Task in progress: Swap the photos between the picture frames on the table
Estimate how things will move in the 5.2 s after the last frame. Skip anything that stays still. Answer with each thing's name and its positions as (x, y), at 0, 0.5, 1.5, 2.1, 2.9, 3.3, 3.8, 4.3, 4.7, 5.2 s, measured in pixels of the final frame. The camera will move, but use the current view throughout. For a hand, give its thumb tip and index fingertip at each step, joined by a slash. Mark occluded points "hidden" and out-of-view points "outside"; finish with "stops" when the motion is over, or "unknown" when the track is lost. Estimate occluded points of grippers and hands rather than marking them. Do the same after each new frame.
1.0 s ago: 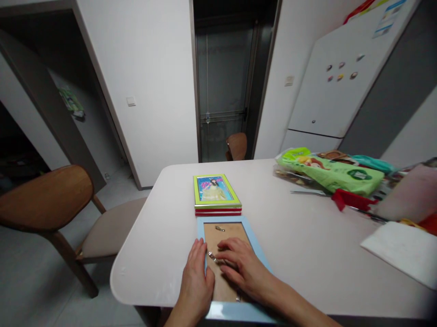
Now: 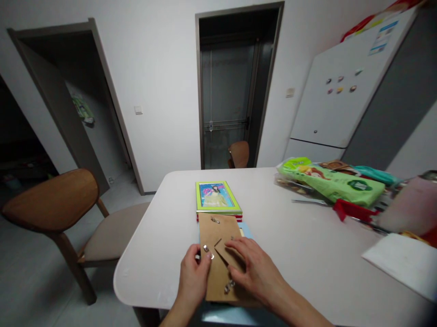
light blue picture frame: (236, 272) (235, 269) (249, 267) (247, 268) (241, 268) (241, 268) (241, 268) (234, 262) stops
brown backing board of blue frame: (225, 256) (172, 265) (169, 265) stops
pink portrait photo with cream back: hidden (235, 268) hidden (208, 265) (236, 254) (247, 266) (244, 265) (238, 262) stops
left hand: (208, 252)/(207, 249) (159, 257)/(157, 252) unknown
right hand: (233, 265)/(225, 246) (258, 253)/(255, 236) (264, 246)/(262, 235) (253, 250)/(251, 237) (250, 241)/(244, 228) (255, 240)/(246, 232) (251, 248)/(250, 233) (242, 256)/(237, 244) (214, 249)/(209, 240) (219, 257)/(212, 242)

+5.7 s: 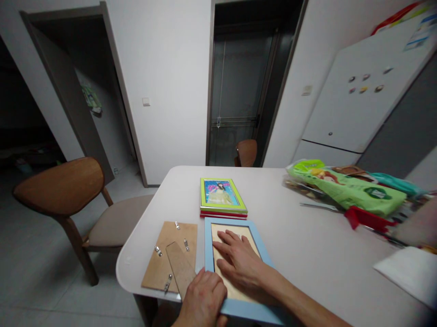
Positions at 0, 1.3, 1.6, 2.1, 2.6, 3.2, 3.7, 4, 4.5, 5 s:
brown backing board of blue frame: (173, 256) (173, 256) (173, 261) (196, 254) (235, 257) stops
left hand: (223, 318)/(227, 299) (215, 321)/(218, 285) (153, 305)/(156, 263) (179, 290)/(178, 266) (229, 295)/(225, 278) outside/(226, 277) outside/(228, 280) outside/(227, 281) outside/(227, 288) outside/(227, 290)
right hand: (223, 261)/(214, 247) (219, 246)/(209, 236) (198, 255)/(194, 242) (209, 279)/(198, 256) (249, 280)/(237, 260) (249, 252)/(239, 249) (254, 252)/(246, 251) (238, 235)/(233, 232) (225, 224)/(225, 227) (225, 223)/(226, 228)

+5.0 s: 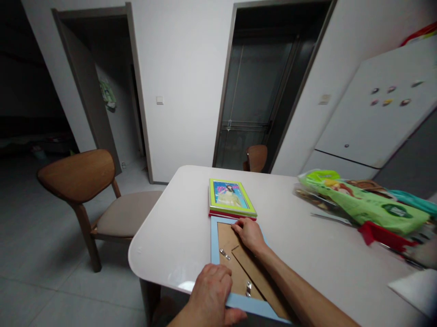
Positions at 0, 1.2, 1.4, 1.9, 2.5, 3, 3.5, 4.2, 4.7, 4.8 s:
light blue picture frame: (244, 261) (243, 258) (244, 258) (241, 258) (243, 258) (243, 257) (248, 259) (320, 246) (323, 248) (317, 249)
left hand: (244, 323)/(235, 287) (249, 324)/(236, 288) (253, 324)/(235, 289) (247, 319)/(234, 285) (245, 317)/(233, 286) (243, 317)/(231, 287) (272, 321)/(276, 294) (310, 273)/(300, 248) unknown
right hand: (233, 224)/(234, 229) (226, 249)/(223, 254) (224, 251)/(221, 255) (230, 257)/(223, 258) (249, 291)/(239, 289) (259, 293)/(244, 295) (297, 266)/(287, 253) (352, 251)/(338, 239) (277, 223)/(272, 212) (253, 217)/(250, 205)

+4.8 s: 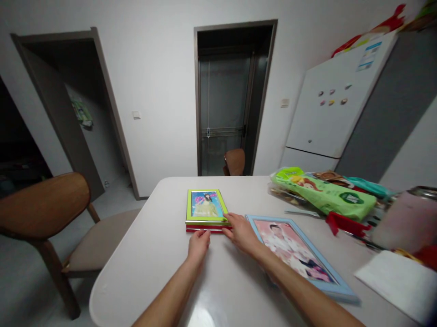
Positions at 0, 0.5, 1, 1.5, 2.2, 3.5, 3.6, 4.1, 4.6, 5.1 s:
lime green picture frame: (206, 205) (210, 234) (221, 290) (217, 286) (215, 286) (217, 287) (215, 285) (219, 293) (224, 287) (219, 284)
brown backing board of green frame: hidden hidden (221, 289) (217, 284) (215, 286) (212, 287) (211, 286) (204, 276) (152, 280) (135, 283)
photo of woman in yellow dress with cream back: (206, 204) (211, 233) hidden hidden hidden hidden hidden hidden (223, 287) (222, 283)
left hand: (210, 229)/(210, 228) (206, 251)/(205, 243) outside outside/(246, 318) (196, 295)/(190, 258) (200, 299)/(190, 259) (199, 296)/(189, 259) (197, 265)/(190, 247) (147, 264)/(149, 265) (205, 282)/(195, 251)
right hand: (228, 227)/(224, 216) (213, 249)/(215, 226) (250, 286)/(247, 255) (242, 279)/(235, 262) (203, 248)/(199, 248) (216, 303)/(212, 280) (219, 299)/(213, 277) (220, 282)/(213, 261) (246, 275)/(243, 255) (236, 268)/(244, 244)

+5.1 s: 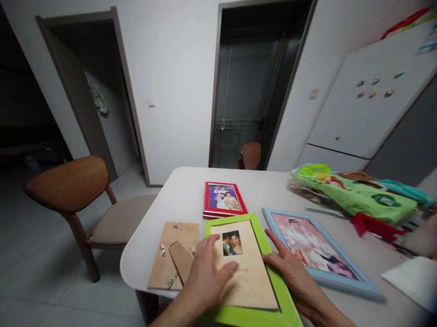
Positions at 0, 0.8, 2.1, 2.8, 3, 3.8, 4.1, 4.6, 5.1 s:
brown backing board of green frame: (176, 255) (176, 255) (176, 255) (176, 255) (176, 255) (210, 257) (243, 263) (243, 258) (242, 260)
photo of woman in yellow dress with cream back: (242, 264) (205, 259) (232, 251) (246, 264) (244, 266) (246, 246) hidden hidden hidden
left hand: (229, 261)/(218, 234) (180, 252)/(179, 230) (217, 249)/(214, 235) (233, 300)/(232, 265) (225, 300)/(225, 263) (206, 298)/(202, 261) (243, 313)/(237, 274) (242, 301)/(237, 275) (243, 321)/(236, 287)
right hand: (262, 251)/(266, 232) (268, 252)/(269, 239) (252, 244)/(246, 234) (256, 243)/(251, 239) (256, 245)/(256, 242) (235, 287)/(222, 262) (271, 295)/(258, 271) (265, 266)/(258, 258) (264, 253)/(260, 257)

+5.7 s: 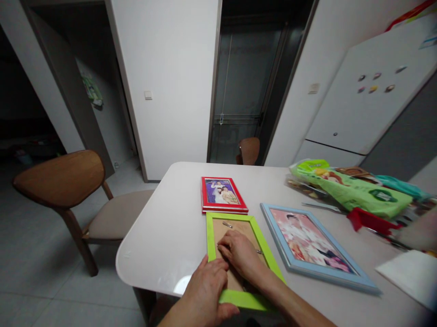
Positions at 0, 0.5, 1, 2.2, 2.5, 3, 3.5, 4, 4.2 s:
lime green picture frame: (240, 255) (241, 258) (241, 259) (304, 237) (321, 232) (307, 234) (314, 238) stops
brown backing board of green frame: (239, 253) (239, 253) (239, 253) (287, 237) hidden hidden hidden hidden hidden
photo of woman in yellow dress with cream back: hidden hidden hidden hidden (320, 230) (306, 233) (313, 236) stops
red frame with purple couple photo: (223, 193) (223, 193) (223, 193) (223, 193) (223, 193) (223, 193) (227, 203) (229, 248) (231, 257)
left hand: (238, 319)/(232, 286) (237, 322)/(231, 285) (232, 323)/(227, 287) (304, 300)/(270, 253) (314, 263)/(291, 227) (271, 240)/(264, 218) (231, 223)/(237, 222) (217, 234)/(210, 216) (214, 252)/(202, 226)
right hand: (220, 245)/(221, 256) (227, 224)/(226, 227) (233, 235)/(230, 238) unknown

